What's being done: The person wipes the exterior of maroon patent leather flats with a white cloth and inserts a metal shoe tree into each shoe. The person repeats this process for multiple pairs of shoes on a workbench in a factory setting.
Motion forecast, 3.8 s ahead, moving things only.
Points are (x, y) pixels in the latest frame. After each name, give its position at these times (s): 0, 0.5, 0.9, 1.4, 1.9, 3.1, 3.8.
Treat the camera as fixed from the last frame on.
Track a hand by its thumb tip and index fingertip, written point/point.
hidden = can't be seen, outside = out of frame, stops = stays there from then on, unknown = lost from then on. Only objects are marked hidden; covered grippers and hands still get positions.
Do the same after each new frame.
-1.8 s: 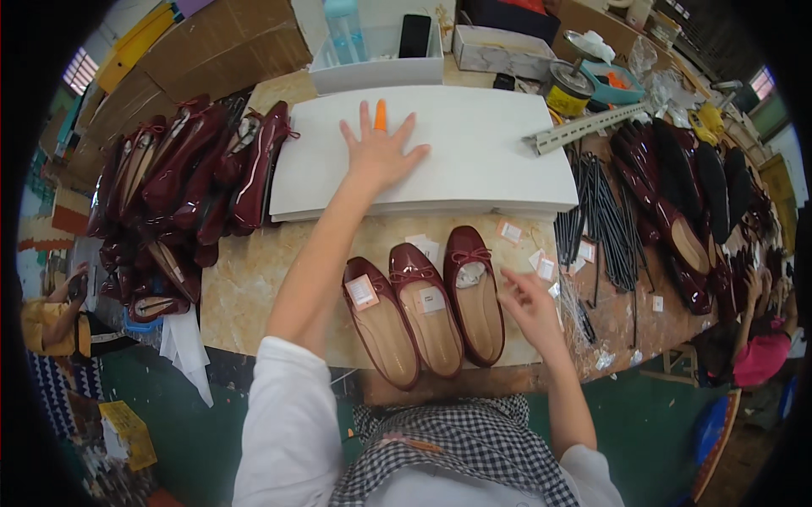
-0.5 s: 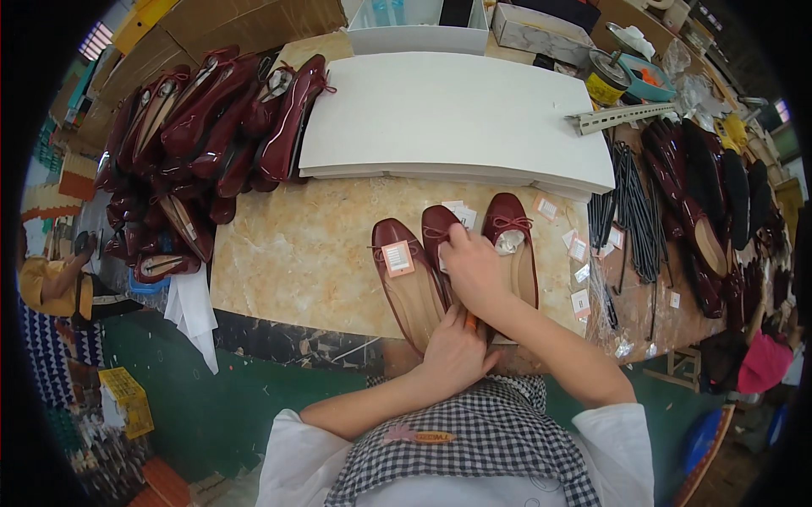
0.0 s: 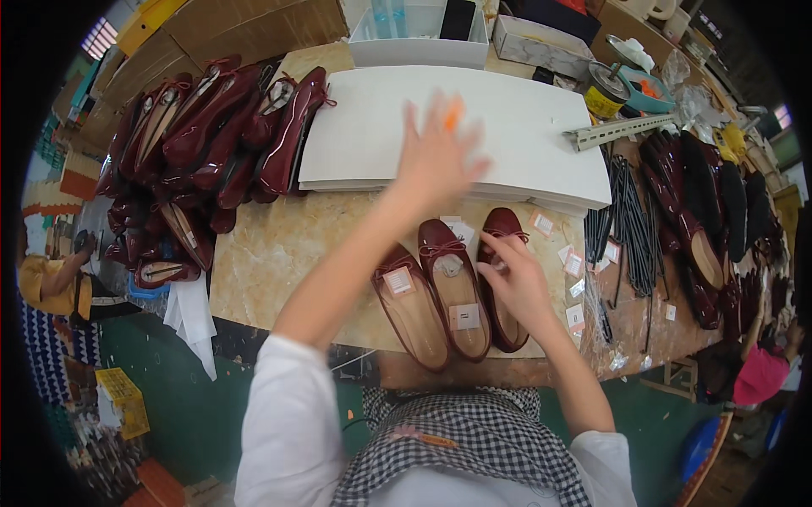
maroon patent flat shoe: (409, 307) (409, 307) (409, 307) (395, 299) (393, 295) (425, 243) (342, 260)
white tissue paper: (450, 129) (530, 315) (429, 308) (406, 311) (384, 282) (424, 211) hidden
thin dark shoe support rod: hidden hidden hidden hidden hidden (454, 248) (337, 270)
left hand: (480, 177)/(461, 156) (522, 367)/(526, 351) (429, 288)/(413, 241) (460, 373)/(433, 337) (440, 368)/(427, 325) (404, 275)/(416, 242) (360, 290)/(340, 265)
right hand: (485, 270)/(484, 237) (519, 308)/(507, 276) (446, 311)/(434, 271) (410, 304)/(407, 297) (394, 285)/(391, 246) (480, 292)/(471, 271) (606, 247)/(609, 237)

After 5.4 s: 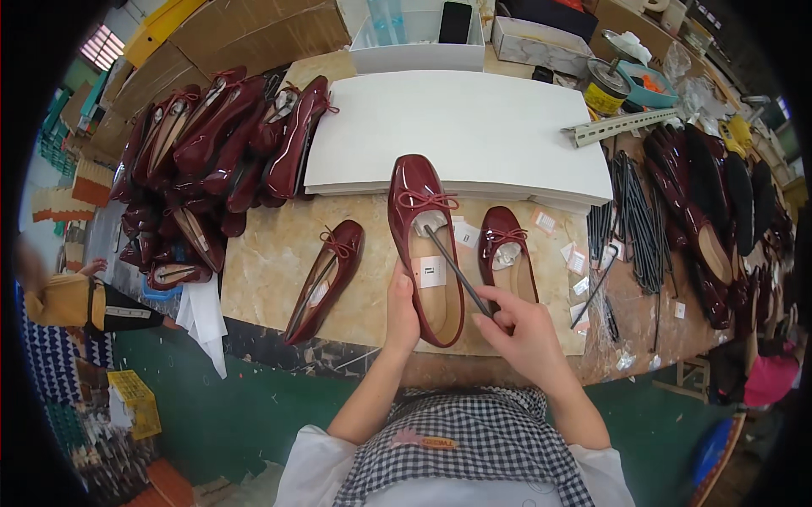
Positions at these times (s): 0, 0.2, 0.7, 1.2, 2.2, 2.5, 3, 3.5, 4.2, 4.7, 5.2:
maroon patent flat shoe: (325, 281) (325, 281) (325, 281) (325, 281) (325, 281) (320, 290) (131, 145) hidden hidden hidden hidden
maroon patent flat shoe: (425, 251) (432, 254) (412, 277) (367, 284) (367, 284) (378, 275) (152, 148) hidden hidden hidden hidden
maroon patent flat shoe: (507, 266) (507, 266) (507, 266) (486, 282) (472, 292) (401, 317) (170, 152) hidden hidden hidden hidden
maroon patent flat shoe: (705, 243) (705, 243) (705, 243) (705, 243) (705, 243) (705, 243) (705, 243) (722, 264) (516, 275) (466, 304) (430, 304)
maroon patent flat shoe: hidden hidden hidden hidden hidden hidden hidden hidden (699, 287) (667, 303) (516, 259)
maroon patent flat shoe: hidden hidden hidden hidden hidden hidden hidden hidden (707, 275) (682, 302) (556, 262)
white tissue paper: (428, 223) (436, 225) (416, 241) hidden hidden hidden hidden hidden hidden hidden hidden
thin dark shoe support rod: (457, 270) (460, 253) (412, 277) (361, 287) (361, 287) hidden hidden hidden hidden hidden hidden
thin dark shoe support rod: hidden hidden hidden (627, 252) (483, 290) (399, 318) hidden hidden hidden hidden hidden
left hand: (398, 270)/(417, 245) (403, 276)/(422, 249) (394, 293)/(409, 282) (473, 287)/(472, 261) (468, 304)/(450, 274) (384, 309)/(379, 282) (129, 124)/(128, 111) (285, 65)/(286, 49) (457, 267)/(462, 260) (415, 294)/(423, 288) (395, 297)/(396, 284)
right hand: (488, 313)/(480, 283) (480, 304)/(474, 275) (530, 296)/(524, 268) (620, 283)/(624, 268) (500, 311)/(495, 289) (522, 300)/(512, 282) (560, 319)/(552, 304) (709, 280)/(714, 273) (704, 308)/(718, 292) (658, 334)/(682, 322) (511, 314)/(522, 312)

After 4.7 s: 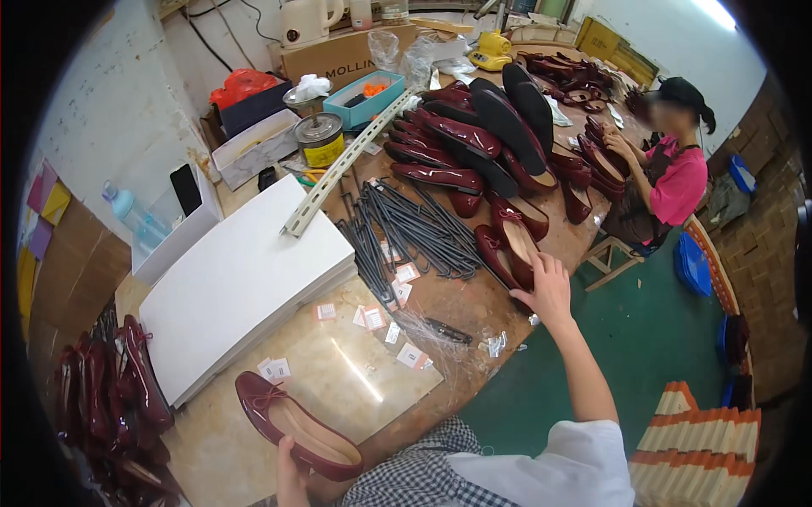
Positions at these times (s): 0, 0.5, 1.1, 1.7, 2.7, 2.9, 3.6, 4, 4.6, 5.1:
maroon patent flat shoe: (298, 426) (287, 437) (270, 433) stops
maroon patent flat shoe: (500, 262) (305, 371) (295, 410) stops
maroon patent flat shoe: (519, 243) (344, 342) (338, 391) stops
small white and orange tag: hidden (415, 353) (415, 353) (415, 353) (418, 359) (419, 360) (421, 365) (421, 378) (371, 387) (391, 361)
left hand: (284, 432)/(295, 419) (280, 439)/(281, 427) (264, 444)/(237, 425) (363, 415)/(350, 392) (412, 357)/(405, 345) (410, 363)/(402, 354) (417, 369)/(415, 362) (424, 382)/(424, 375) (365, 391)/(361, 384) (387, 368)/(385, 364)
right hand: (519, 288)/(531, 260) (343, 406)/(349, 398) (433, 327)/(427, 321) (442, 316)/(445, 313) (447, 348)/(445, 342) (449, 344)/(447, 338) (480, 297)/(481, 294) (430, 369)/(426, 363) (390, 296)/(397, 291) (379, 332)/(377, 325)

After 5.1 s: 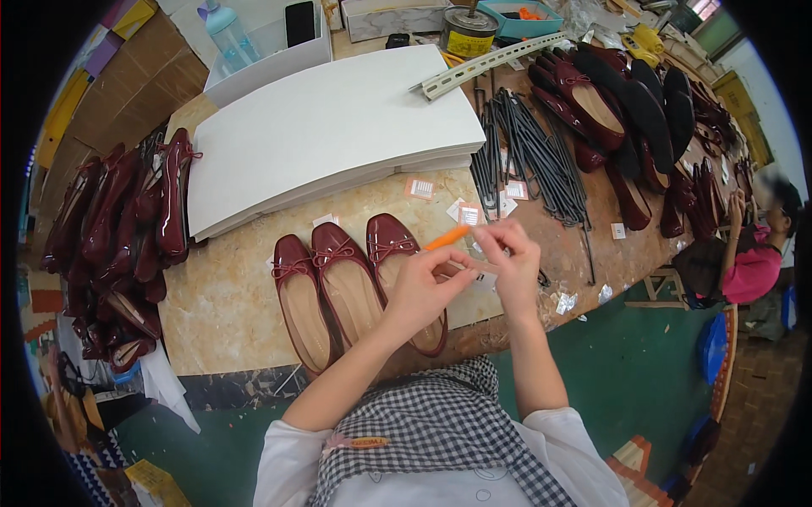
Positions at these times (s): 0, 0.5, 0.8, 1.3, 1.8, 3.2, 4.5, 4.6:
small white and orange tag: (477, 269) (485, 286) (454, 275) (478, 273) (457, 314) hidden (424, 298) (427, 298)
left hand: (470, 274)/(468, 269) (472, 287)/(471, 282) (447, 270)/(448, 255) (469, 276)/(473, 270) (414, 289)/(410, 275) (384, 308)/(380, 300) (389, 271)/(401, 278) (390, 270)/(402, 274)
right hand: (480, 233)/(479, 226) (539, 227)/(532, 217) (477, 273)/(479, 262) (485, 283)/(490, 274) (449, 290)/(442, 273) (395, 279)/(391, 274) (421, 286)/(416, 281) (423, 286)/(415, 281)

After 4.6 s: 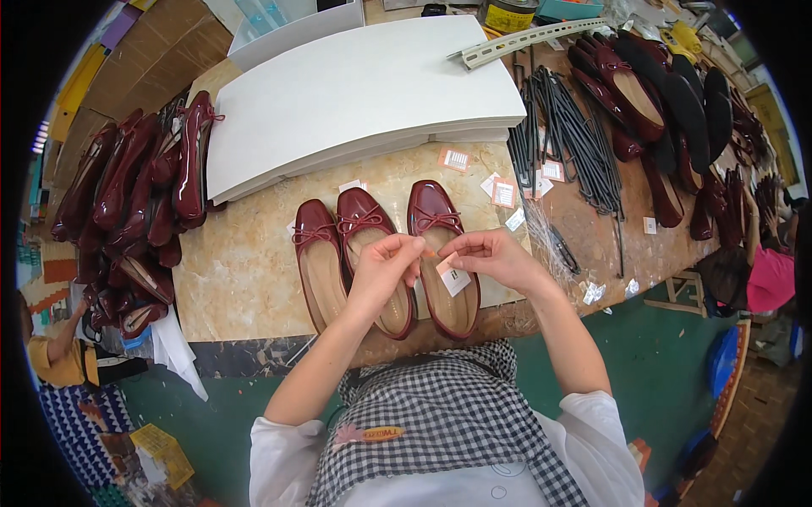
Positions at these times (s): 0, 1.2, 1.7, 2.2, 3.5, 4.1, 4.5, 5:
small white and orange tag: (453, 275) (434, 278) (445, 263) (445, 246) stops
small white and orange tag: (454, 160) (454, 160) (454, 160) (469, 158) (387, 224) (411, 238) (425, 246) (438, 254)
left hand: (417, 242)/(429, 247) (417, 260)/(416, 257) (419, 254)/(419, 247) (466, 163)/(452, 151) (400, 252)/(399, 243) (353, 268)/(349, 255) (355, 273)/(353, 256) (357, 264)/(351, 254)
right hand: (450, 262)/(442, 256) (436, 253)/(431, 250) (473, 221)/(465, 205) (599, 165)/(597, 147) (433, 244)/(424, 223) (382, 256)/(388, 251) (381, 264)/(390, 262) (373, 258)/(376, 254)

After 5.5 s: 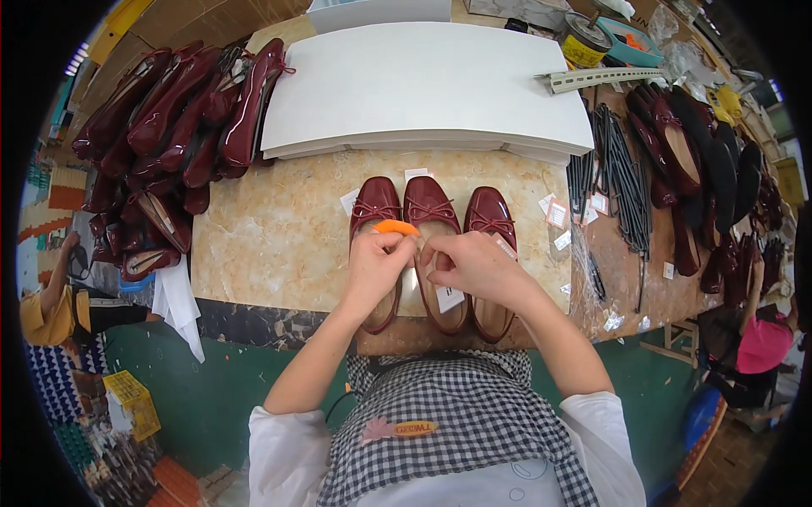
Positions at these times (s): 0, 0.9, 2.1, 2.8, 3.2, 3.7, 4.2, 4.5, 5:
maroon patent flat shoe: (491, 264) (491, 264) (491, 264) (491, 264) (491, 264) (491, 264) (481, 247) (480, 236) (484, 233)
white tissue paper: (426, 82) (426, 82) (426, 82) (420, 84) (518, 240) (563, 265) (482, 245) (480, 226) (480, 216)
small white and orange tag: (449, 298) hidden (439, 260) (428, 273) stops
left hand: (413, 238)/(408, 261) (402, 234)/(410, 231) (414, 241)/(415, 238) (429, 89)/(421, 57) (523, 330)/(528, 319) (518, 283)/(508, 239) (499, 335)/(496, 299) (503, 321)/(500, 281) (439, 98)/(427, 75)
right hand: (441, 268)/(439, 263) (438, 255)/(440, 246) (429, 243)/(433, 241) (474, 278)/(475, 266) (537, 266)/(517, 248) (561, 262)/(567, 235) (492, 252)/(488, 213) (486, 214)/(494, 182) (530, 252)/(546, 215)

